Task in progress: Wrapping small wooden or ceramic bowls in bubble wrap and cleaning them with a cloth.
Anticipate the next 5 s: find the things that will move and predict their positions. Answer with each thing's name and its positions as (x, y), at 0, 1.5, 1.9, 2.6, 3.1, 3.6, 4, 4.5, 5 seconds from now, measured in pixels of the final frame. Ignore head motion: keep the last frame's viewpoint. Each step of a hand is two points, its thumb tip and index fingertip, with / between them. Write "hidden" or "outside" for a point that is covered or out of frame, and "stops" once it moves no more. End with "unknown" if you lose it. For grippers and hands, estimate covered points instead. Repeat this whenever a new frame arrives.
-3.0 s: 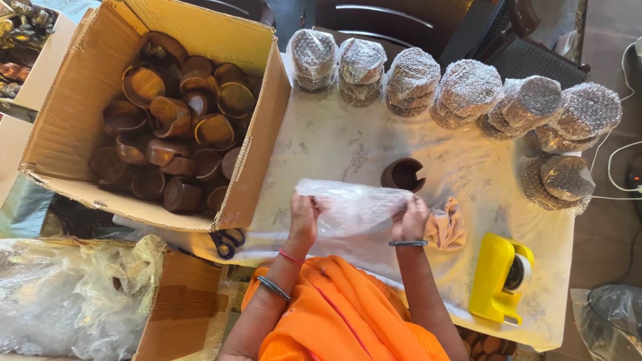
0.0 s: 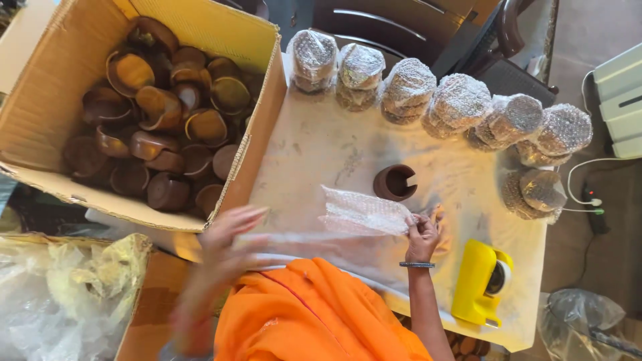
dark wooden bowl: (395, 183) (395, 183) (395, 183) (395, 183) (395, 183) (399, 186) (396, 188) (394, 189) (374, 202)
bubble wrap sheet: (367, 213) (377, 206) (400, 190) (399, 189) (401, 185) (406, 180) (401, 183) (398, 185) (381, 196)
left hand: (252, 242)/(248, 216) (360, 181)/(363, 178) (381, 162)/(373, 170) (386, 147)/(378, 155) (412, 190)/(425, 161) (399, 201)/(421, 162) (384, 203)/(406, 156) (383, 200)/(397, 165) (377, 171)/(358, 196)
right hand: (408, 219)/(413, 215) (411, 210)/(405, 209) (431, 195)/(429, 196) (430, 206)/(434, 202) (420, 217)/(431, 207) (401, 184)/(424, 168) (385, 204)/(427, 174) (383, 198)/(415, 176) (399, 189)/(383, 195)

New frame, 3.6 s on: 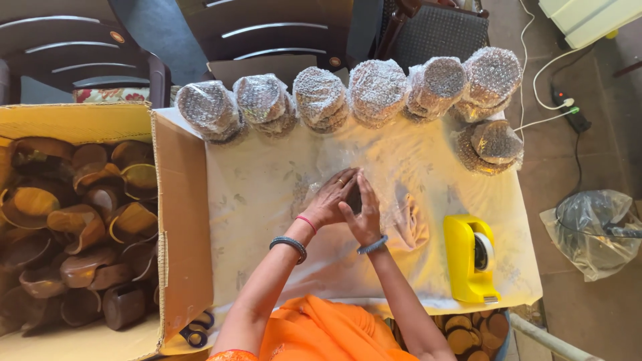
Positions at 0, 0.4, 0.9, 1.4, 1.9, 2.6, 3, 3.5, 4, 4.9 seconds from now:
dark wooden bowl: (350, 197) (350, 197) (349, 197) (336, 216) (351, 200) (342, 205) stops
bubble wrap sheet: (350, 195) (349, 195) (348, 196) (336, 212) (346, 210) (345, 214) (343, 207) (350, 209) (352, 215) (351, 218)
left hand: (354, 214)/(360, 169) (340, 222)/(344, 166) (340, 217)/(340, 177) (320, 194)/(315, 221) (338, 213)/(325, 211) (336, 210)/(336, 203) (336, 219)/(336, 197) (331, 227)/(345, 211) stops
right hand: (345, 204)/(361, 179) (342, 222)/(372, 176) (339, 215)/(361, 181) (351, 200)/(341, 207) (372, 203)/(366, 202) (362, 208)/(363, 205) (356, 213)/(354, 207) (366, 223)/(362, 212) (364, 261)/(369, 236) (391, 261)/(375, 232)

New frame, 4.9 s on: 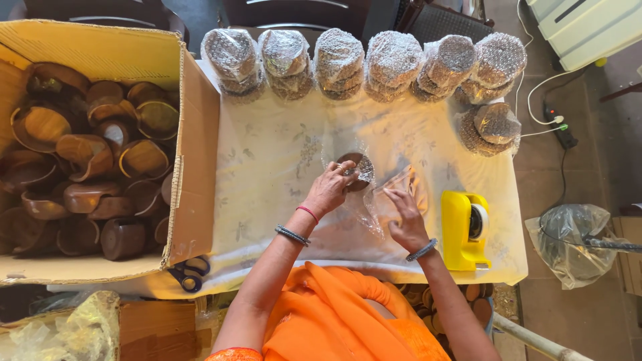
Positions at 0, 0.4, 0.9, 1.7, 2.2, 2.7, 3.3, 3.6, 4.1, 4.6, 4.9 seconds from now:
bubble wrap sheet: (361, 178) (361, 178) (358, 170) (355, 170) (349, 174) (349, 174) (347, 176) (347, 176) (354, 174) (352, 172) (350, 166)
left hand: (343, 187)/(358, 174) (343, 186)/(358, 174) (346, 186)/(358, 172) (346, 183)/(354, 181) (337, 202)/(327, 196) (334, 196)/(329, 191) (327, 196)/(324, 195) (344, 207)/(334, 189) (349, 191)/(345, 182) (352, 187)/(336, 166) (346, 189)/(356, 167)
right hand: (395, 221)/(384, 190) (365, 244)/(376, 212) (369, 198)/(360, 189) (356, 174)/(356, 150) stops

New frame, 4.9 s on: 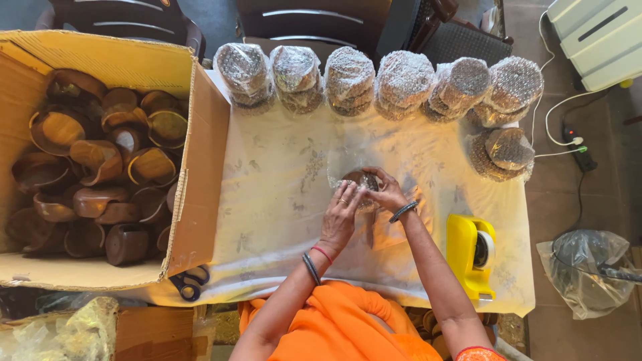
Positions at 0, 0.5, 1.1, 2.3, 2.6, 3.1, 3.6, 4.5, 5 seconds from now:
bubble wrap sheet: (356, 185) (356, 182) (358, 183) (359, 184) (361, 185) (367, 187) (365, 190) (370, 186) (371, 191)
left hand: (350, 208)/(361, 187) (348, 209)/(362, 187) (348, 206)/(363, 188) (353, 202)/(368, 191) (357, 203)/(369, 192) (358, 204)/(371, 193) (360, 205)/(372, 197) (370, 211)/(375, 176) (370, 210)/(374, 179)
right hand: (362, 192)/(363, 170) (379, 163)/(380, 165) (385, 167)/(380, 160) (355, 168)/(362, 158) (362, 163)/(375, 144) (351, 152)/(367, 135) (374, 174)/(370, 167) (377, 189)/(386, 168) (386, 182)/(385, 178)

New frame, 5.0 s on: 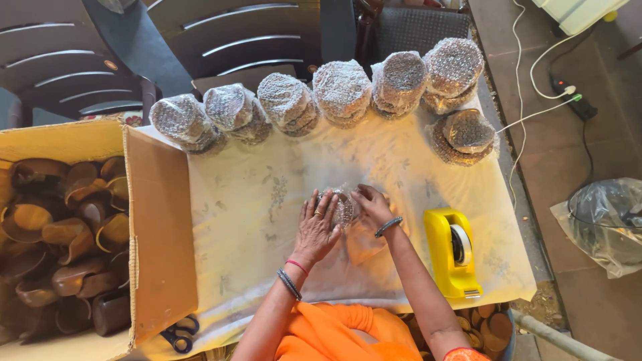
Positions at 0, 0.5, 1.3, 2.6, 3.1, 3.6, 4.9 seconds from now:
dark wooden bowl: (340, 208) (340, 209) (330, 209) (301, 214) (296, 212) stops
bubble wrap sheet: (340, 206) (340, 208) (330, 208) (302, 213) (296, 212) stops
left hand: (338, 227)/(335, 196) (337, 223)/(335, 196) (340, 218)/(303, 189) (294, 220)/(305, 203) (296, 220)/(292, 190) (295, 231)/(270, 204) (301, 229)/(299, 204)
right hand: (355, 192)/(356, 186) (354, 201)/(348, 190) (338, 200)/(340, 189) (331, 203)/(318, 195) (296, 219)/(300, 195) (297, 218)/(297, 198) (299, 219)/(309, 192)

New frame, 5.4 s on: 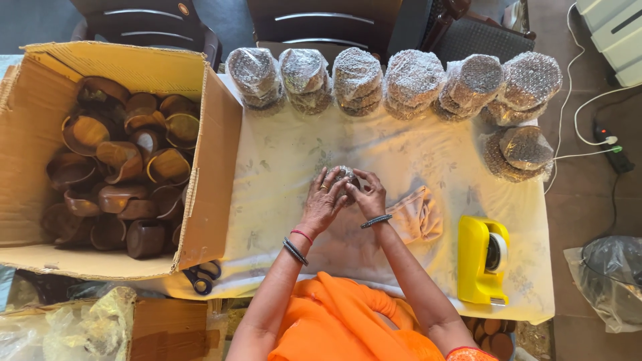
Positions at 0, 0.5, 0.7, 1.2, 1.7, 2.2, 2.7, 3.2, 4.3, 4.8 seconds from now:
piece of clear tape: hidden hidden hidden hidden hidden hidden (501, 300) (492, 305) (350, 171) (353, 175)
right hand: (348, 184)/(354, 169) (346, 180)/(353, 170) (347, 179)/(353, 171) (378, 185)/(378, 179) (523, 291)/(523, 289) (492, 282)/(491, 282) (503, 300)/(499, 304) (491, 309)/(488, 310) (349, 169)/(355, 172) (354, 177)/(359, 174)

